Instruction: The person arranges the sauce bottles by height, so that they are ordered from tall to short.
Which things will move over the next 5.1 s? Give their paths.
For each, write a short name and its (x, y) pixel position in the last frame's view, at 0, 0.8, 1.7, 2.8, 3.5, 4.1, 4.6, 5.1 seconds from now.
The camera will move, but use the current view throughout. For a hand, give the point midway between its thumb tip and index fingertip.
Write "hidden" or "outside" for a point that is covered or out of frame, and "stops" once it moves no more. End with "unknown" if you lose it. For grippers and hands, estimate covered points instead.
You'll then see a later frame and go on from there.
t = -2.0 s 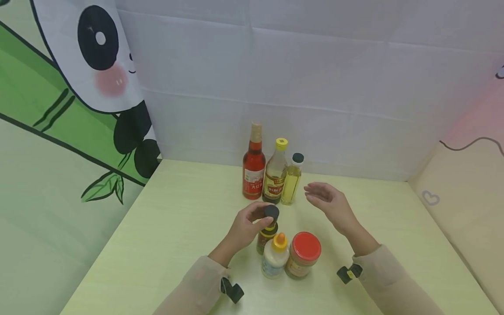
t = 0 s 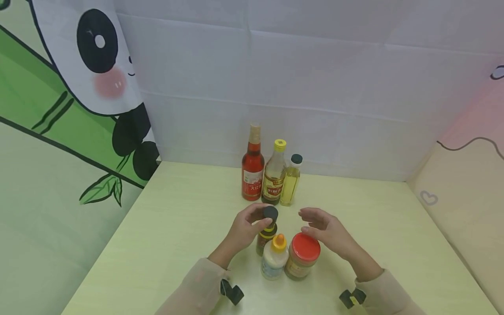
small dark bottle with black cap and red label: (266, 235) (265, 236) (266, 237) (266, 235) (267, 234) (269, 229) (271, 223) (277, 218)
left hand: (265, 213) (265, 213) (264, 214) (264, 212) (266, 211) (269, 203) (272, 197) (277, 190)
right hand: (293, 219) (290, 234) (293, 244) stops

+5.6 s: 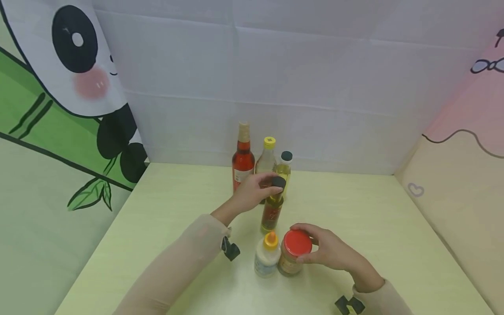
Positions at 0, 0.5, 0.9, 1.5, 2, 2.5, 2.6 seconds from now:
small dark bottle with black cap and red label: (272, 209) (271, 207) (274, 203) (282, 202) (286, 196) (289, 194) (290, 192)
left hand: (274, 183) (274, 182) (278, 180) (285, 178) (289, 173) (292, 170) (293, 169)

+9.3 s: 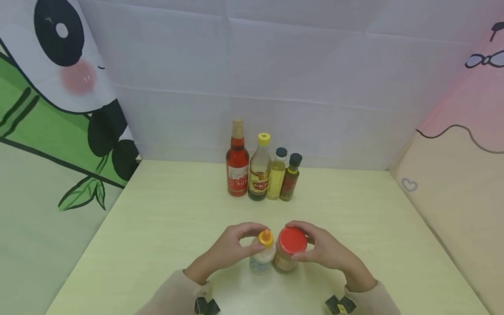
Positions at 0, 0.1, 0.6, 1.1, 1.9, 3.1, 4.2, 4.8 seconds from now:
white squeeze bottle with orange nozzle: (262, 252) (262, 252) (263, 252) (262, 252) (261, 251) (258, 233) (270, 213) (281, 209)
left hand: (261, 236) (261, 237) (261, 240) (260, 239) (258, 237) (254, 215) (267, 194) (281, 192)

